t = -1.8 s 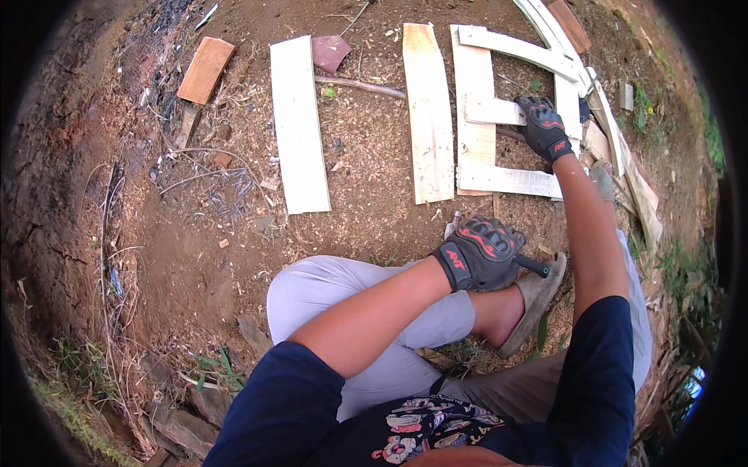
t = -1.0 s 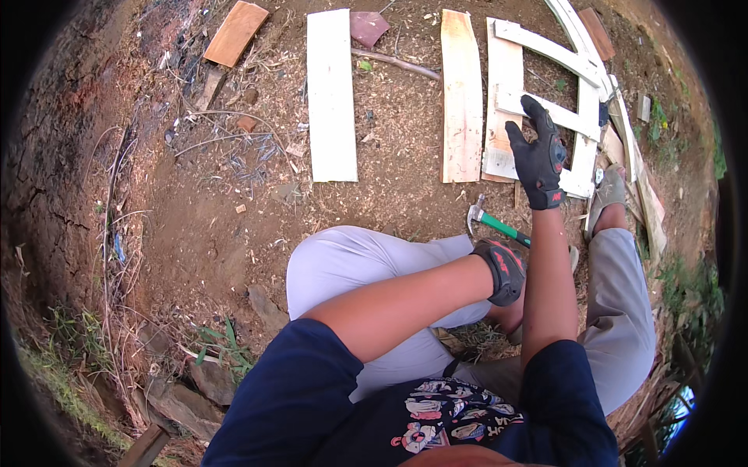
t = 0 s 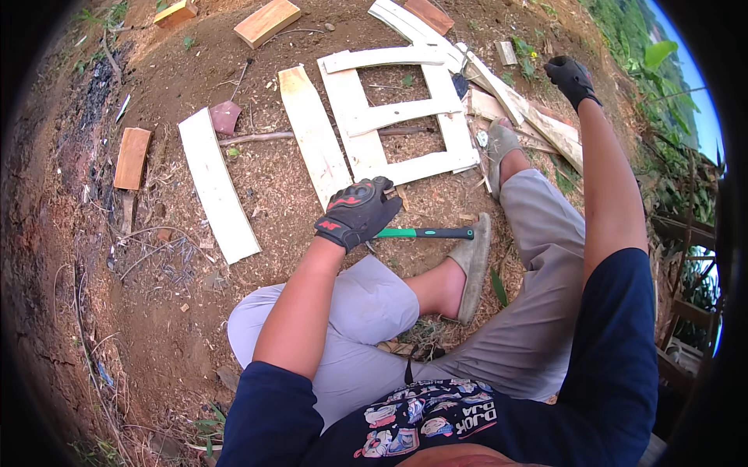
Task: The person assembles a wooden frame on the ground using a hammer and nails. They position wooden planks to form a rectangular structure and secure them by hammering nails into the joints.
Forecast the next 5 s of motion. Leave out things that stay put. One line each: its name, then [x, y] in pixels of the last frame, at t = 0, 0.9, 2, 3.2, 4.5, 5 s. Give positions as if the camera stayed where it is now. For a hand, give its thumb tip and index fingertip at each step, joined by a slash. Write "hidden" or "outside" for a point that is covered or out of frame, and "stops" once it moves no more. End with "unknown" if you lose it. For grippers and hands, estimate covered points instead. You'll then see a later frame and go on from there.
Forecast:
narrow pale wooden slat: hidden [507, 129] [491, 173] [274, 207] [289, 209] [291, 211]
left hand: [397, 203]/[384, 190] [363, 188]/[361, 167] [454, 225]/[444, 165] [272, 225]/[268, 200] [286, 215]/[284, 198] [298, 210]/[296, 201]
right hand: [545, 65]/[549, 66] [503, 117]/[530, 113] [558, 142]/[558, 135] [509, 161]/[508, 153] [523, 164]/[516, 155] [517, 164]/[512, 153]

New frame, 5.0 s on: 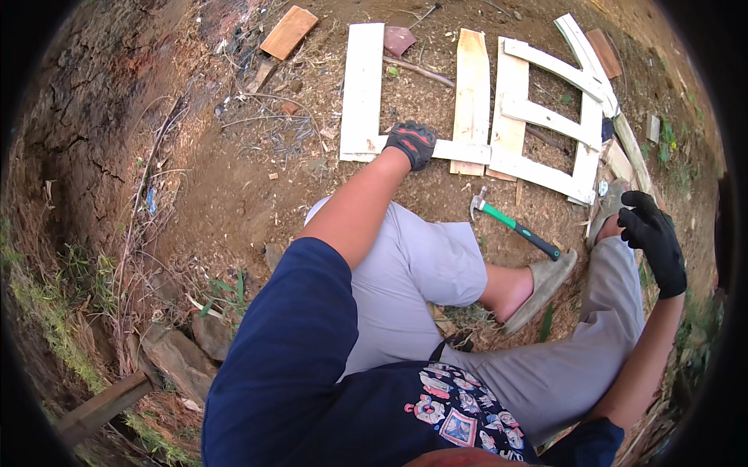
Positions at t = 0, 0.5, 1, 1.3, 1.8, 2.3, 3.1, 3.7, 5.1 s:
claw hammer with green and black handle: [515, 225] [515, 225] [515, 225] [515, 225] [503, 230] [506, 229] [515, 228] [624, 292] [639, 260]
left hand: [424, 150]/[425, 143] [416, 154]/[426, 139] [416, 152]/[422, 142] [418, 160]/[423, 142] [431, 117]/[403, 88] [301, 142]/[293, 136] [300, 130]/[298, 135] [315, 152]/[310, 148] [380, 156]/[375, 148]
right hand: [627, 213]/[626, 204] [628, 214]/[626, 205] [629, 216]/[627, 207] [619, 223]/[622, 209] [544, 262]/[551, 235] [534, 253]/[538, 226] [533, 243]/[532, 237] [609, 268]/[621, 256] [628, 244]/[642, 230]

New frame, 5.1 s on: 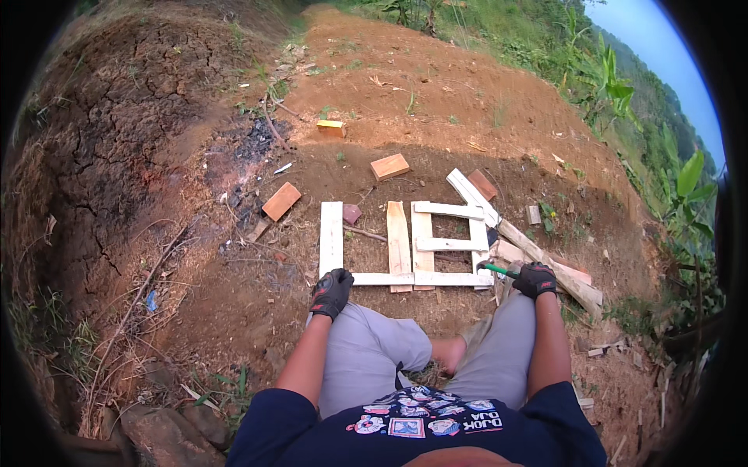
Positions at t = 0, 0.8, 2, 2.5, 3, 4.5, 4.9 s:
claw hammer with green and black handle: [507, 272] [512, 273] [532, 280] [457, 289] [452, 301] [448, 300] [422, 297]
left hand: [351, 278]/[346, 276] [324, 275]/[322, 268] [383, 275]/[378, 273] [388, 271]/[382, 271] [391, 275]/[387, 274] [396, 280]/[393, 278] [400, 280]/[397, 278]
right hand: [516, 282]/[525, 271] [517, 285]/[525, 277] [536, 295]/[546, 292] [461, 307]/[464, 318] [455, 318]/[462, 328] [450, 319]/[453, 325] [425, 312]/[430, 312]

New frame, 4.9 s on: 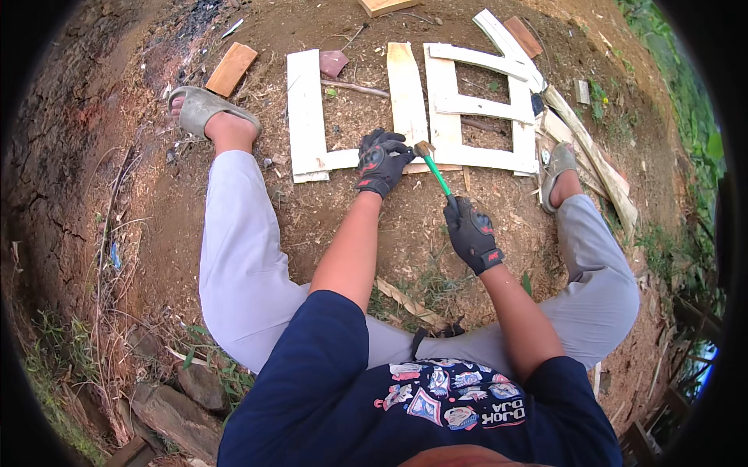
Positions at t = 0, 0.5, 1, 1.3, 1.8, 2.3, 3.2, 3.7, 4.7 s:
left hand: [412, 156]/[406, 153] [409, 158]/[403, 155] [410, 158]/[404, 157] [409, 158]/[404, 157] [411, 158]/[405, 155] [409, 157]/[403, 154] [395, 151]/[398, 136] [388, 149]/[372, 136] [385, 149]/[372, 139]

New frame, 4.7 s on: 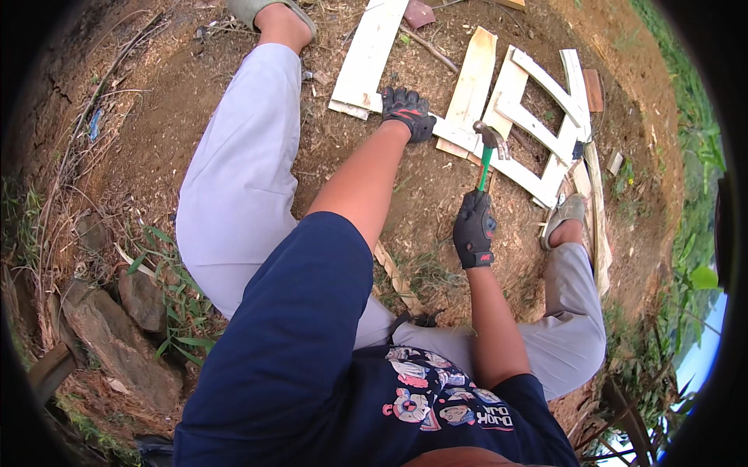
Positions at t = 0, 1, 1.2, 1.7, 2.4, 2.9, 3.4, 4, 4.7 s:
claw hammer with green and black handle: [482, 187] [515, 188] [481, 180] [517, 179] [523, 177] [485, 183] [464, 179] [623, 214] [618, 196]
narrow pale wooden slat: [403, 113] [405, 115] [402, 115] [398, 116] [403, 114] [407, 113] [405, 115] [407, 106] [467, 56]
wide orange-tinted plank with tapered end: [471, 89] [471, 89] [471, 89] [471, 89] [471, 89] [471, 89] [471, 89] [471, 89] [504, 64]
right hand: [470, 195]/[471, 198] [476, 191]/[474, 188] [471, 195]/[475, 193] [483, 190]/[481, 186] [490, 188]/[493, 184] [465, 191]/[468, 191] [460, 192]/[466, 199] [619, 228]/[612, 238] [615, 210]/[611, 213]

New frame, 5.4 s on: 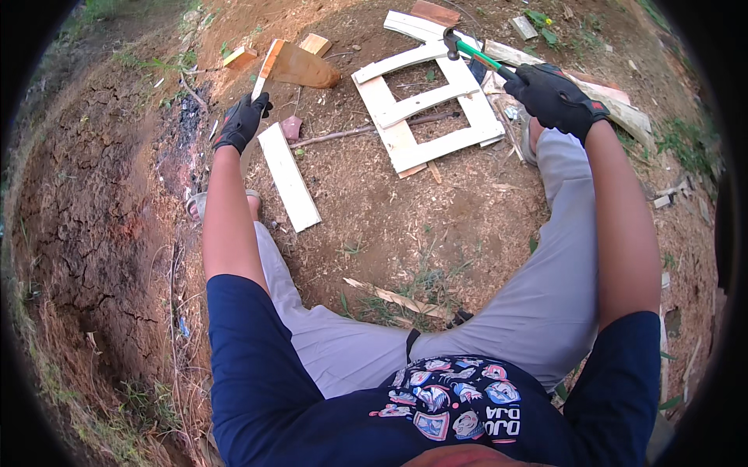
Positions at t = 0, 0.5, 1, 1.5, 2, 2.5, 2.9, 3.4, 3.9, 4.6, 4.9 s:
claw hammer with green and black handle: [500, 70] [495, 72] [501, 84] [498, 90] [497, 88] [488, 80] [470, 74] [346, 170] [333, 197] [317, 171] [322, 172]
narrow pale wooden slat: [250, 106] [255, 109] [330, 184] [341, 193] [341, 193] [332, 197] stops
wide orange-tinted plank with tapered end: [303, 67] [304, 70] [356, 130] [364, 134] [364, 134] [357, 132] stops
wooden frame with three cross slats: [429, 99] [429, 99] [429, 99] [429, 99] [429, 99] [429, 99] [429, 99] [429, 99] [426, 102] [425, 88] [374, 114]
left hand: [263, 94]/[263, 105] [274, 101]/[270, 109] [350, 184]/[341, 170] [363, 189]/[354, 180] [363, 189]/[354, 180] [347, 184]/[320, 158] [420, 291]/[395, 234] [347, 159]/[361, 161] [322, 171]/[334, 172] [314, 154]/[328, 156] [320, 163]/[332, 158]
right hand: [505, 81]/[518, 84] [505, 87]/[517, 94] [511, 98]/[526, 106] [514, 103]/[527, 112] [511, 102]/[528, 111] [494, 96]/[504, 97] [475, 93]/[489, 96] [361, 179]/[366, 198] [445, 105]/[437, 85] [445, 83]/[436, 74] [386, 112]/[382, 103]

